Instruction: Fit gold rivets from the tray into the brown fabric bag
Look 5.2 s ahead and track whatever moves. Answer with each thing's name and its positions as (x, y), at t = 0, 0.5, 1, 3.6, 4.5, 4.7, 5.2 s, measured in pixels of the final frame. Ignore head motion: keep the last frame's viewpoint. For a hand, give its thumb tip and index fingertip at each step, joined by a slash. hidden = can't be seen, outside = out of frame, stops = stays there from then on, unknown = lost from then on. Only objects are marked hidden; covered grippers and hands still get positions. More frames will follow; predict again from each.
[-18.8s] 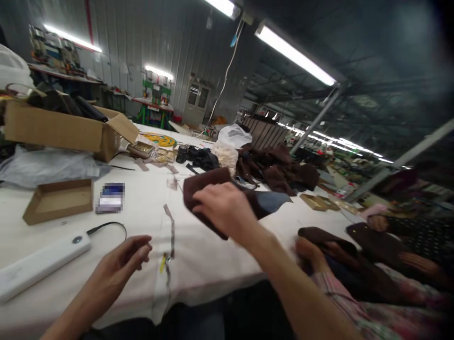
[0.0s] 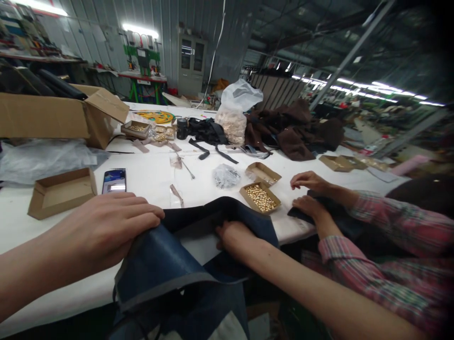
left hand: (142, 223)/(163, 228) (131, 231)/(176, 228) (156, 236)/(150, 247) (165, 242)/(170, 235) (159, 247)/(159, 253) (152, 243)/(150, 243) (165, 249)/(169, 235)

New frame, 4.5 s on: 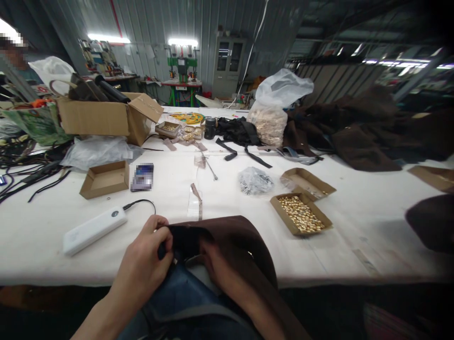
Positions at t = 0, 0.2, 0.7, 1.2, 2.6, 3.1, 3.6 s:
left hand: (168, 245)/(167, 252) (161, 239)/(159, 238) (177, 249)/(182, 235) (171, 249)/(173, 244) (175, 243)/(185, 242) (178, 241)/(181, 238) (168, 247)/(179, 242)
right hand: (206, 255)/(192, 242) (207, 253)/(202, 251) (202, 254)/(202, 254) (203, 256)/(199, 252) (201, 251)/(195, 249) (200, 258)/(198, 252) (200, 249)/(195, 242)

